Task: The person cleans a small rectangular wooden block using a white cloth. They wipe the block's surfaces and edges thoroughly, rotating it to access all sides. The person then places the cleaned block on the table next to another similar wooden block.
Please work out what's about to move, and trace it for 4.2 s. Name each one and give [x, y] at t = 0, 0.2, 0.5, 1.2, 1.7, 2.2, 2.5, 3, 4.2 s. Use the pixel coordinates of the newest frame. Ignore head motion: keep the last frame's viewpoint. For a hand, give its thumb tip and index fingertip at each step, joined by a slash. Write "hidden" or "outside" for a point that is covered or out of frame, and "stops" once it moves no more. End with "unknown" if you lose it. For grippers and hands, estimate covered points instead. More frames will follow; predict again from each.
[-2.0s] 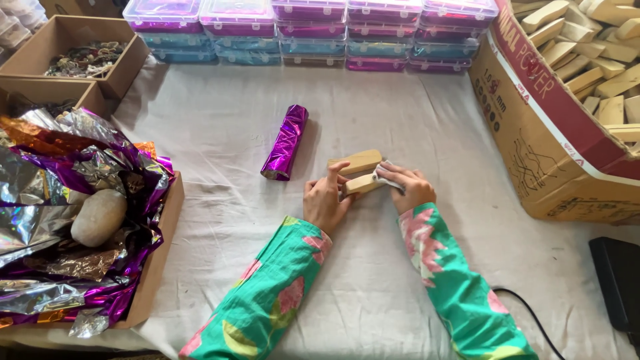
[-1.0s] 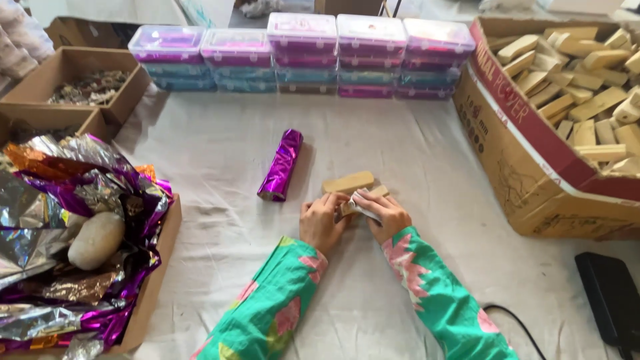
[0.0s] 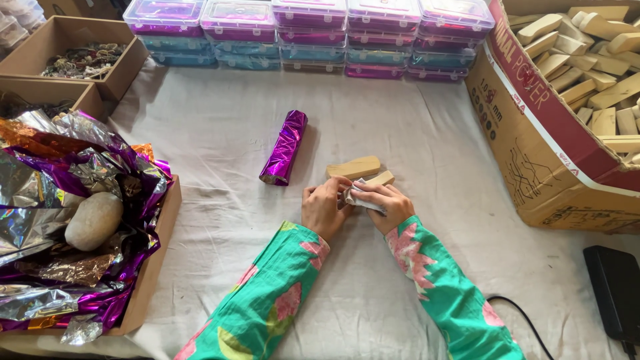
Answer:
white cloth: [362, 198] [362, 198] [364, 199] [385, 185] [375, 191] [375, 190] [362, 195] [361, 202] [378, 182]
right hand: [369, 205]/[353, 192] [369, 206]/[354, 193] [372, 204]/[357, 191] [386, 195]/[373, 182] [379, 202]/[363, 187] [380, 202]/[366, 187] [371, 204]/[356, 191] [369, 211]/[352, 196] [387, 195]/[367, 178]

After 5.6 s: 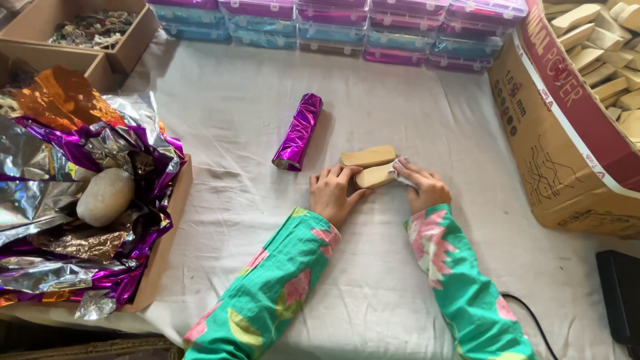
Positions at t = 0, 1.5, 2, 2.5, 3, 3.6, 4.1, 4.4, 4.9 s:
small wooden block: [377, 176] [382, 173] [390, 185] [389, 175] stops
white cloth: [403, 173] [402, 184] [364, 196] [367, 191] [369, 192] [375, 187] [386, 184] [380, 185] [379, 186]
left hand: [368, 191]/[357, 169] [379, 197]/[373, 165] [362, 202]/[360, 155] [363, 197]/[358, 160] [355, 196]/[359, 168] [359, 196]/[361, 172] stops
right hand: [406, 190]/[391, 170] [390, 178]/[394, 167] [373, 203]/[357, 193] [374, 199]/[360, 186] [383, 203]/[361, 187] [388, 198]/[369, 181] [397, 192]/[380, 177] [388, 194]/[373, 180] [388, 196]/[372, 181]

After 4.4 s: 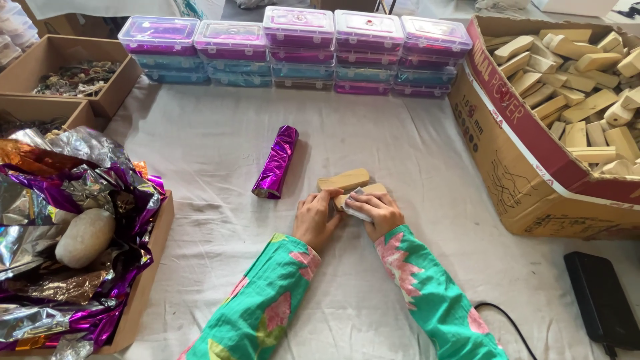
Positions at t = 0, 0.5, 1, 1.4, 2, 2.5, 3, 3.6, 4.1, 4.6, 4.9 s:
small wooden block: [361, 196] [360, 195] [360, 196] [362, 196] [353, 199] [354, 198] [365, 194] [365, 194] [376, 198] [412, 189] [412, 189]
small wooden block: [344, 181] [344, 181] [344, 181] [344, 181] [344, 181] [344, 181] [344, 181] [344, 181] [346, 181] [359, 196] [354, 196]
white cloth: [356, 205] [355, 206] [355, 206] [354, 207] [367, 196] [372, 194] [347, 205] [351, 204] [385, 200] [339, 210] [356, 201]
left hand: [341, 216]/[338, 192] [340, 214]/[337, 193] [339, 214]/[336, 192] [340, 215]/[336, 192] [341, 213]/[337, 192] [341, 212]/[337, 191] [338, 215]/[335, 192] [340, 213]/[335, 189] [332, 202]/[330, 187] [333, 213]/[329, 192] [338, 214]/[329, 191]
right hand: [364, 212]/[348, 200] [364, 214]/[348, 201] [363, 214]/[347, 200] [363, 215]/[348, 201] [375, 209]/[360, 192] [380, 204]/[364, 190] [368, 213]/[346, 201] [359, 215]/[344, 197] [379, 212]/[377, 188] [357, 211]/[340, 197] [372, 208]/[353, 189]

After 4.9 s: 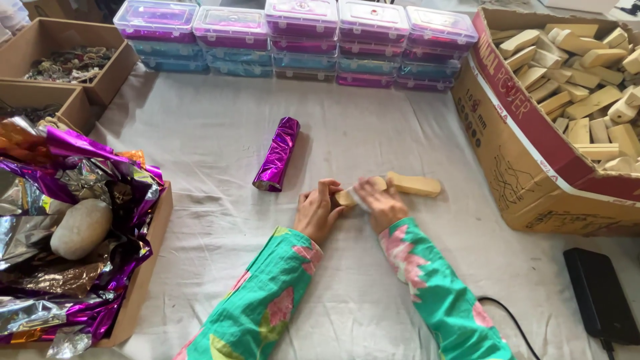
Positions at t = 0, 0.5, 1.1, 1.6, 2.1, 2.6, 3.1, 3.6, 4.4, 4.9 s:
white cloth: [360, 196] [347, 205] [369, 191] [370, 192] [360, 197] [354, 194] [380, 185] [363, 198] [347, 203] [344, 206]
left hand: [343, 208]/[335, 185] [344, 211]/[340, 188] [352, 209]/[341, 190] [340, 204]/[341, 179] [341, 203]/[335, 172] [338, 205]/[341, 186] [339, 200]/[344, 184] [347, 208]/[342, 187] [339, 208]/[338, 181] [335, 208]/[338, 180]
right hand: [376, 203]/[358, 183] [368, 209]/[347, 192] [379, 202]/[362, 183] [381, 195]/[368, 179] [371, 200]/[353, 185] [370, 202]/[353, 185] [394, 194]/[379, 174] [379, 206]/[357, 190] [370, 208]/[349, 193] [363, 206]/[344, 194]

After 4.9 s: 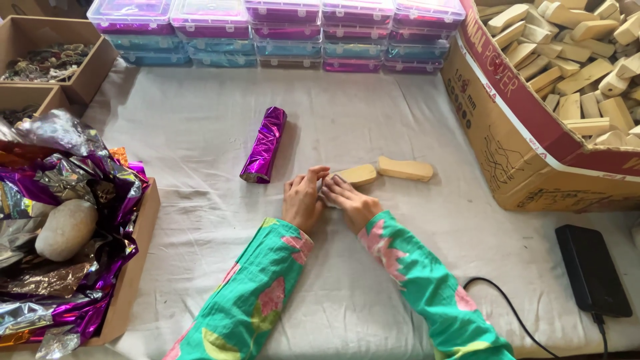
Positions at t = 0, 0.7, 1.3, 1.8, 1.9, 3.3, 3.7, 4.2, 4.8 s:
small wooden block: [406, 169] [406, 169] [406, 169] [402, 167] [401, 167] [362, 186] [363, 185] [352, 166] [345, 168]
small wooden block: [352, 177] [350, 179] [350, 177] [350, 182] [352, 181] [342, 170] [341, 170] [338, 182] [346, 180]
white cloth: [331, 195] [351, 180] [357, 174] [395, 166] [395, 166] [388, 180] [433, 182] stops
left hand: [323, 197]/[324, 169] [329, 194]/[323, 173] [333, 189]/[328, 177] [331, 196]/[325, 180] [332, 194]/[326, 181] [347, 208]/[338, 178] [346, 206]/[341, 186] [332, 187]/[325, 166] [320, 188]/[319, 163]
right hand: [351, 194]/[332, 183] [362, 186]/[344, 174] [370, 184]/[350, 171] [404, 175]/[392, 154] [394, 180]/[393, 157] [396, 183]/[385, 183] [375, 177]/[388, 157] [361, 181]/[375, 149] [363, 179]/[367, 152]

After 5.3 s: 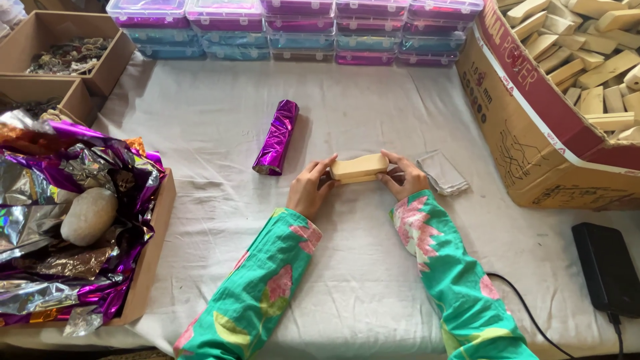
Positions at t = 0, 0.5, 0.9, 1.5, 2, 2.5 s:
left hand: [337, 183]/[337, 156] [335, 181]/[334, 158] [333, 183]/[327, 146] [333, 179]/[331, 154] stops

